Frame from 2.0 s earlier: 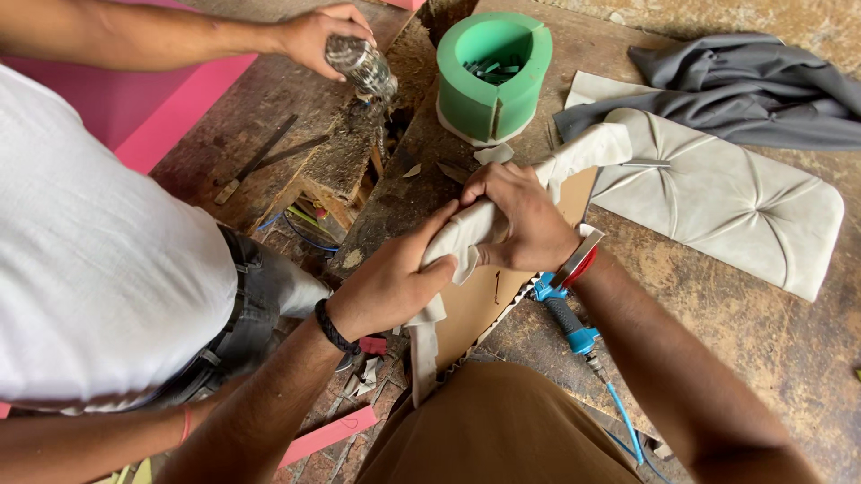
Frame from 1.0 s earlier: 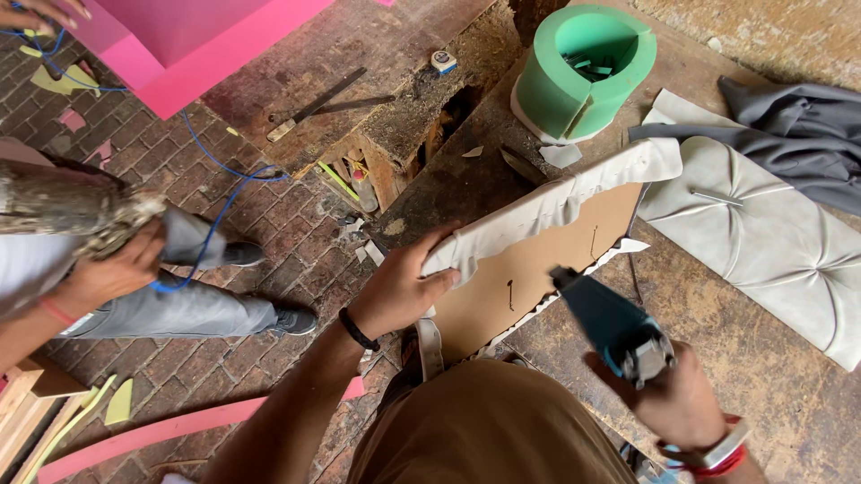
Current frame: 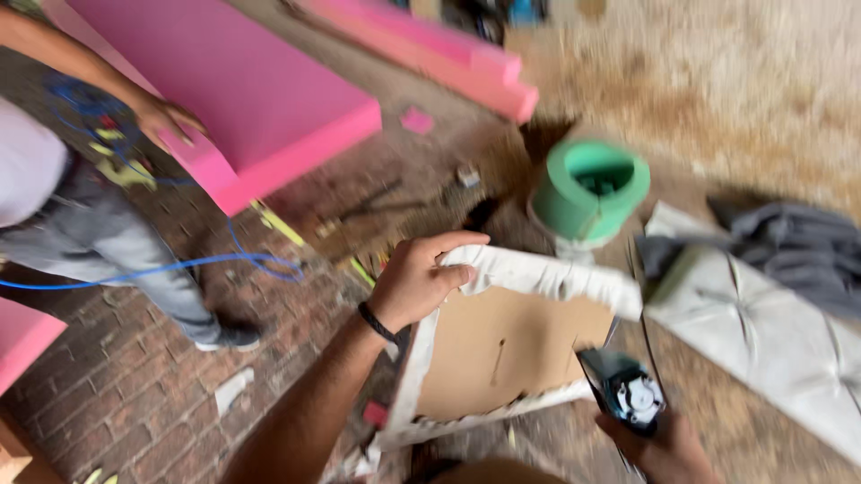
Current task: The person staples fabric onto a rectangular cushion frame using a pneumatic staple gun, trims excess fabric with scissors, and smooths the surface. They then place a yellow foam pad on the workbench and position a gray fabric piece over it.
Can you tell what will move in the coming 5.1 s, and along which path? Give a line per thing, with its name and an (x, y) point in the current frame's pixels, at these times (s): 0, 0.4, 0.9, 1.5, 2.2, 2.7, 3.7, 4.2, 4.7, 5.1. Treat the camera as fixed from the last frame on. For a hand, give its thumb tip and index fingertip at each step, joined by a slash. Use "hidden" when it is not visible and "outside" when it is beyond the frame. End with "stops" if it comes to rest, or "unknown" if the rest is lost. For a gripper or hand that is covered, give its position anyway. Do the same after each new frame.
white upholstered cushion panel with brown backing: (504, 343) (489, 293) (512, 342) (475, 328) (472, 313) (490, 320) (508, 321) (534, 324) (540, 337) (521, 329)
blue pneumatic staple gun: (624, 390) (610, 393) (659, 404) (659, 404) (592, 392) (634, 341) (620, 336) (649, 360) (707, 410) (707, 410)
left hand: (471, 271)/(482, 239) (533, 190)/(551, 139) (544, 271)/(573, 191) (518, 224)/(531, 215) (501, 229)/(501, 193) (539, 248)/(537, 198) (545, 272)/(563, 203) (596, 198)/(605, 204) (603, 195)/(639, 215) (578, 239)/(587, 203)
right hand: (599, 417)/(610, 407) (590, 415)/(615, 375) (637, 306)/(570, 292) (518, 271)/(498, 298) (568, 414)/(615, 378) (614, 383)/(619, 354) (606, 366)/(618, 360) (576, 350)/(584, 323) (586, 278)/(562, 319) (543, 278)/(533, 300)

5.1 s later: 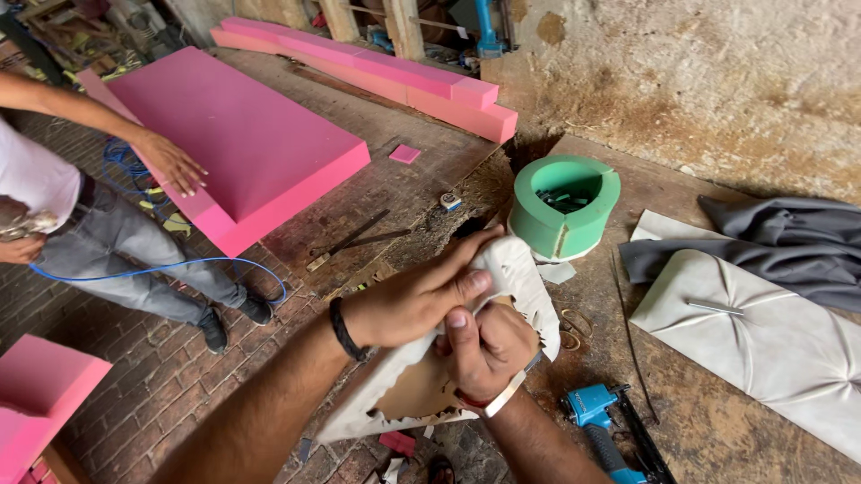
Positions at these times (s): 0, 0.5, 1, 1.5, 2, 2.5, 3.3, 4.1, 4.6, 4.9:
white upholstered cushion panel with brown backing: (437, 356) (446, 353) (453, 329) (462, 329) (467, 338) (456, 334) (471, 328) (478, 333) (480, 327) (496, 326)
blue pneumatic staple gun: (603, 423) (603, 423) (610, 412) (600, 400) (601, 312) (549, 360) (592, 307) (588, 333) (620, 382) (619, 415)
left hand: (476, 269)/(499, 230) (496, 262)/(519, 228) (481, 243)/(482, 211) (497, 256)/(502, 212) (514, 265)/(529, 212) (475, 239)/(508, 187) (499, 284)/(507, 198) (482, 323)/(496, 219) (481, 302)/(529, 266) (497, 334)/(503, 235)
right hand: (456, 306)/(458, 326) (515, 268)/(497, 267) (546, 405)/(575, 385) (591, 430)/(623, 409) (569, 352)/(582, 305) (530, 399)/(538, 373) (576, 354)/(589, 290) (564, 381)/(578, 316) (604, 405)/(625, 377) (602, 431)/(622, 398)

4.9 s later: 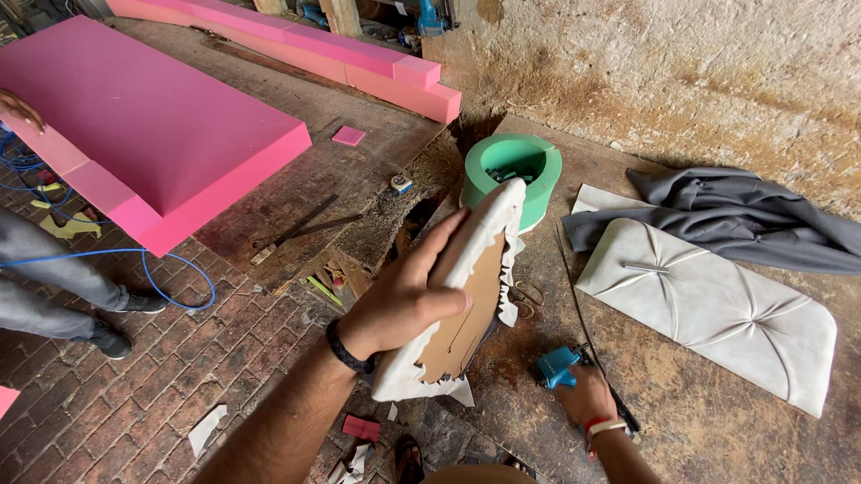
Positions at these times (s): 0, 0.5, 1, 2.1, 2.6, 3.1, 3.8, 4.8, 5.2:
white upholstered cushion panel with brown backing: (457, 298) (380, 323) (373, 337) (476, 323) (480, 326) (488, 380) (538, 383) stops
blue pneumatic staple gun: (568, 371) (568, 389) (568, 389) (568, 389) (571, 378) (660, 417) (595, 391) stops
large metal scissors: (525, 296) (525, 296) (525, 296) (525, 296) (525, 296) (525, 296) (481, 263) (432, 390) (412, 374)
left hand: (462, 303)/(461, 208) (284, 335)/(283, 281) (251, 392)/(236, 354) (394, 377)/(392, 380) (422, 398)/(415, 396) (400, 422)/(398, 411) (393, 396)/(396, 401) (413, 362)/(416, 356) (416, 367)/(418, 361)
right hand: (553, 388)/(568, 356) (495, 354)/(495, 321) (498, 295)/(491, 276) (470, 405)/(466, 395) (561, 416)/(580, 381) (648, 462)/(670, 433) (514, 300)/(519, 285) (474, 462)/outside (444, 438)/(465, 463)

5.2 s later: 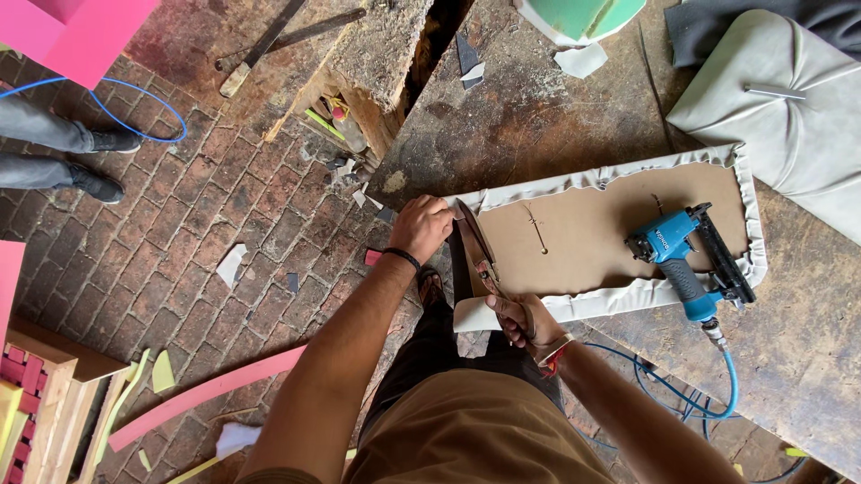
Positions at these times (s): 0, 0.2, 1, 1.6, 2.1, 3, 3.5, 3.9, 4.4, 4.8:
large metal scissors: (487, 266) (487, 270) (492, 268) (497, 194) (515, 216) (546, 250) (540, 269) (545, 252) (525, 293) (515, 305)
white fabric scrap: hidden hidden hidden hidden hidden hidden hidden (478, 297) (476, 294) (489, 278)
left hand: (451, 219)/(453, 212) (451, 221)/(451, 214) (452, 213)/(450, 213) (451, 177)/(445, 175) (505, 227)/(505, 230) (573, 256)/(545, 246) (497, 266)/(505, 251) (472, 293)/(458, 284) (471, 285)/(466, 281) (475, 275)/(471, 269)
right hand: (489, 297)/(511, 319) (489, 306)/(512, 332) (491, 308)/(505, 328) (512, 217)/(542, 207) (518, 268)/(547, 266) (570, 294)/(596, 273) (577, 297)/(588, 270) (600, 243)/(582, 213) (563, 299)/(567, 278) (538, 329)/(558, 315)

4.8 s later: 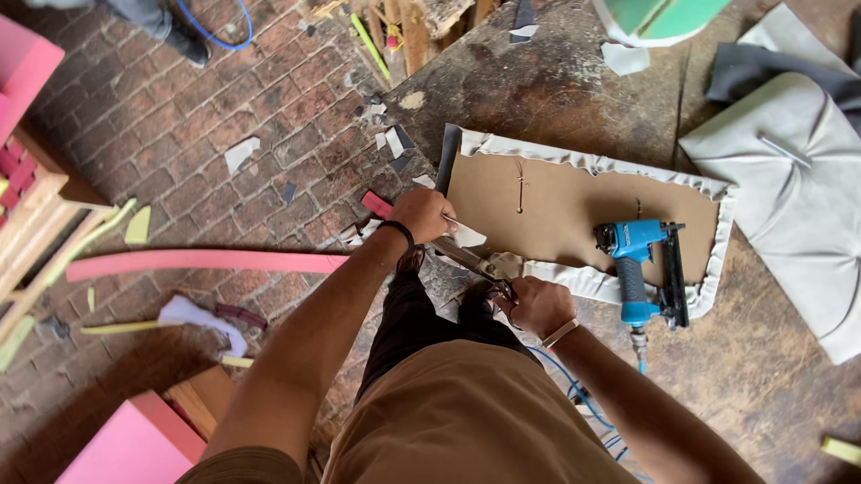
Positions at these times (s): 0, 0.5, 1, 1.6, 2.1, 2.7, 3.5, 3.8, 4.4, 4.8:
white upholstered cushion panel with brown backing: (581, 222) (581, 222) (581, 222) (595, 231) (648, 133) outside outside outside outside outside
blue pneumatic staple gun: (640, 262) (640, 262) (640, 262) (640, 262) (640, 262) (640, 262) (640, 262) (640, 262) (675, 260) (794, 64)
large metal scissors: (479, 266) (471, 254) (574, 90) (574, 147) (608, 116) (661, 67) stops
white fabric scrap: (465, 234) (414, 165) (387, 197) hidden hidden hidden hidden hidden hidden hidden
left hand: (455, 227)/(453, 221) (409, 161)/(404, 156) (430, 235)/(428, 228) (479, 239)/(474, 229) (548, 99)/(530, 112) outside outside outside outside outside
right hand: (492, 299)/(515, 294) (455, 273)/(467, 292) (535, 108)/(536, 111) (542, 158)/(533, 158) (657, 236)/(700, 227) (641, 198)/(649, 183) outside outside (630, 259)/(673, 258) (713, 129)/(748, 73)

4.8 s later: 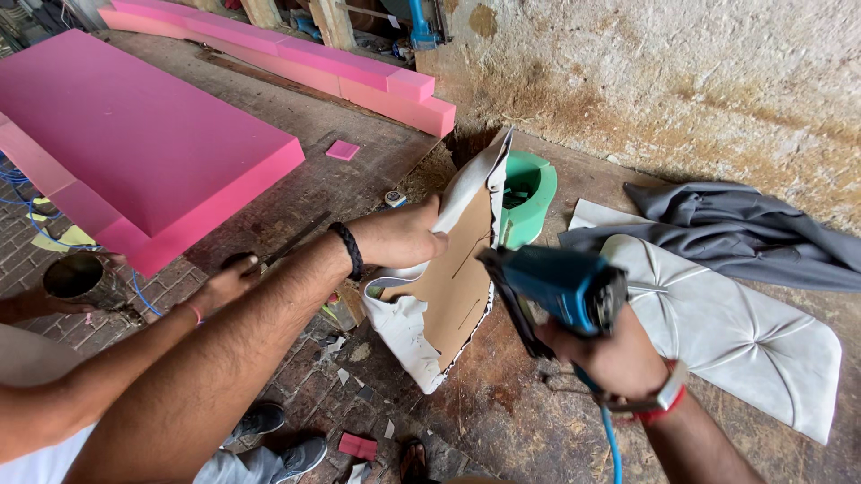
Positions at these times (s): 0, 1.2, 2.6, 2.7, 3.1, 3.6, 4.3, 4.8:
white upholstered cushion panel with brown backing: (444, 276) (448, 332) (401, 312) (400, 311) (430, 340) (458, 373) (452, 374) (499, 304)
blue pneumatic staple gun: (558, 293) (565, 407) (579, 367) (579, 367) (576, 416) (637, 340) (625, 327) (588, 325)
left hand: (443, 244)/(428, 213) (481, 194)/(515, 197) (459, 196)/(473, 210) (461, 204)/(470, 210) (496, 239)/(497, 239) (529, 275)/(530, 262) (513, 276)/(529, 251) (503, 200)/(528, 196)
right hand: (545, 336)/(544, 298) (547, 384)/(559, 359) (468, 203)/(451, 224) (458, 230)/(448, 251) (561, 459)/(589, 426) (616, 395)/(620, 359) (605, 380)/(615, 366) (577, 373)/(581, 339)

